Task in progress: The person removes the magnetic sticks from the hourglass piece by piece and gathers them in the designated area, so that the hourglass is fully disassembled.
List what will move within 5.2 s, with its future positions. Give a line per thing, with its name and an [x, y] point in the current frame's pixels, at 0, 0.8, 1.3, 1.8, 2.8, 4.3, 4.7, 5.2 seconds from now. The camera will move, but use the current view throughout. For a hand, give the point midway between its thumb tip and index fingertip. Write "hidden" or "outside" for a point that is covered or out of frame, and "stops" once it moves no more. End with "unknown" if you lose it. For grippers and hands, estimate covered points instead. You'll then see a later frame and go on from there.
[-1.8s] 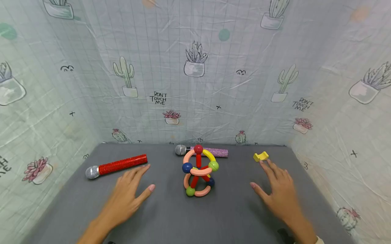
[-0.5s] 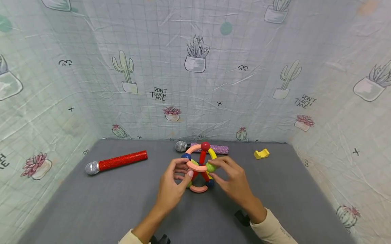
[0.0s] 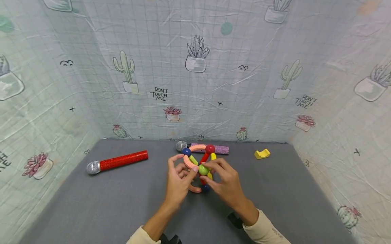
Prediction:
pink curved magnetic stick: [189, 164] [183, 162] [182, 167] [169, 175] [108, 201] [86, 221] stops
yellow curved magnetic stick: [213, 157] [214, 156] [214, 156] [214, 156] [214, 156] [214, 159] [210, 163] [210, 164]
left hand: [188, 161] [185, 160] [184, 166] [168, 174] [107, 202] [160, 183] [198, 174] [198, 171]

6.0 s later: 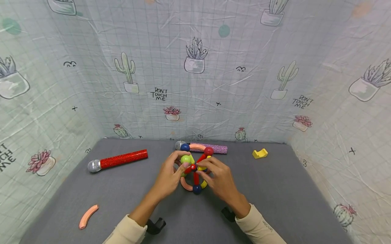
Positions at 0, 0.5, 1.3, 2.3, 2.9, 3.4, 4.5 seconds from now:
green magnetic ball: [186, 161] [149, 161] [137, 168] stops
short red magnetic stick: [194, 167] [194, 167] [194, 167] [193, 167] [192, 168] [191, 172] [251, 169]
left hand: [189, 159] [149, 161] [137, 168] [178, 149] [190, 153] stops
right hand: [196, 170] [196, 171] [196, 171] [195, 172] [191, 171] [190, 176] [249, 171]

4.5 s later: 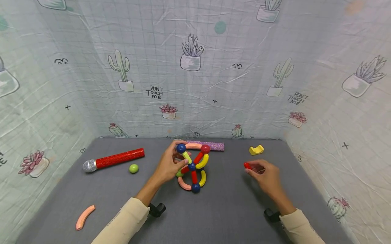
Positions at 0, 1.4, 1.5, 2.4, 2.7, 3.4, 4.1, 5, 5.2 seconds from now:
short red magnetic stick: [248, 166] [263, 180] stops
yellow curved magnetic stick: [203, 163] [203, 163] [203, 163] [203, 163] [204, 163] [205, 166] [194, 171] [113, 202] [105, 210]
left hand: [187, 152] [187, 153] [187, 153] [184, 150] [200, 163] [205, 165] [195, 172] [114, 203] [107, 212]
right hand: [246, 168] [223, 152] [216, 148] [199, 139] stops

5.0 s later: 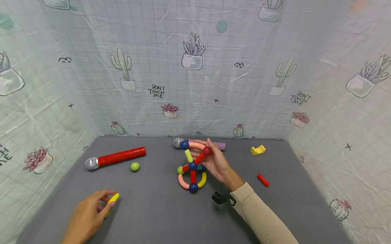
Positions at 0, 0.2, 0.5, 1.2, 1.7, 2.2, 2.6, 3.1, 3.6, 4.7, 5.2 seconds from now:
yellow curved magnetic stick: [114, 199] [106, 207] [101, 212] [100, 214] stops
blue magnetic ball: [185, 145] [185, 145] [185, 145] [185, 145] [183, 146] [183, 146] [182, 147] [165, 152] [151, 160] stops
left hand: [115, 200] [108, 209] [102, 216] [146, 179] [184, 148] [185, 148] [185, 149] [167, 153] [151, 161] [185, 158] [189, 160]
right hand: [199, 141] [199, 141] [198, 141] [192, 144] stops

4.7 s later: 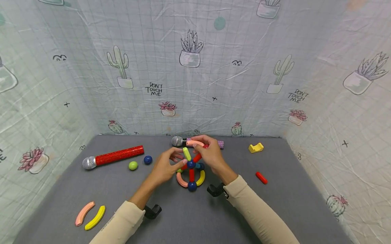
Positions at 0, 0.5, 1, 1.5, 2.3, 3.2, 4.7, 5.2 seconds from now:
pink curved magnetic stick: [195, 142] [195, 143] [194, 145] [194, 145] [194, 141] [146, 173] [121, 210] [121, 210]
left hand: [184, 157] [188, 158] [190, 158] [187, 151] [187, 140] [143, 168] [158, 165] [197, 147]
right hand: [191, 142] [191, 142] [191, 142] [192, 143] [196, 146] [198, 147] [196, 147] [196, 151]

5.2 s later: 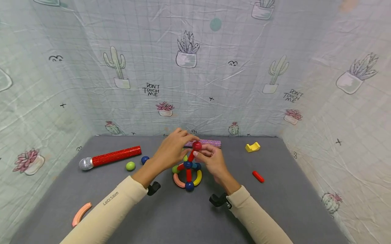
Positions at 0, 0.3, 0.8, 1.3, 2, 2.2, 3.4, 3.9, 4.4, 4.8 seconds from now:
red magnetic ball: [197, 146] [197, 146] [197, 146] [187, 142] [128, 155] [116, 163] [120, 167] stops
left hand: [194, 147] [196, 146] [196, 147] [187, 145] [128, 157] [117, 166] [125, 164] [165, 162] [186, 161] [187, 161]

